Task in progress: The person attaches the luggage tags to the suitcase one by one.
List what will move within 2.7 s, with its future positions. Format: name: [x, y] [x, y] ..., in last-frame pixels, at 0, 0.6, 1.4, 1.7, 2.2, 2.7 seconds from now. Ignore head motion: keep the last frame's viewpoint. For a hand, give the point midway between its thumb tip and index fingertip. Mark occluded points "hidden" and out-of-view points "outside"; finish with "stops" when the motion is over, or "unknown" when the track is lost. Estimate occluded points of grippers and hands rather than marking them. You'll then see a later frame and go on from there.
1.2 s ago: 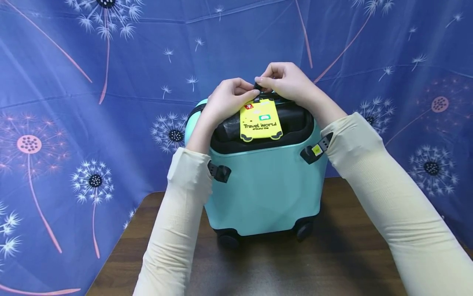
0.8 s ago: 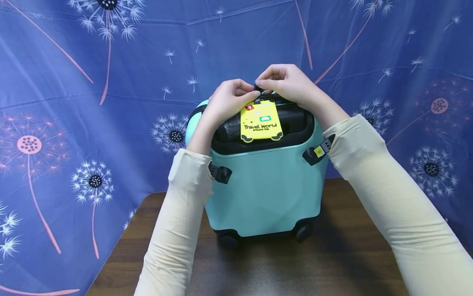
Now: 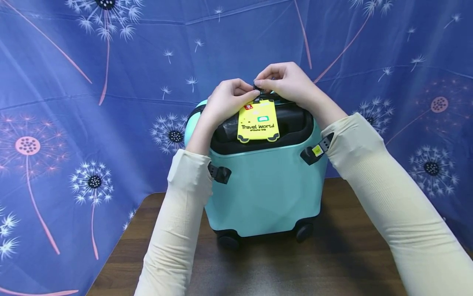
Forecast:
left hand: [261, 92] [262, 93] [261, 130] [257, 130] [259, 134] [253, 128]
right hand: [261, 80] [260, 82] [258, 85] [259, 85] [259, 87] [271, 70]

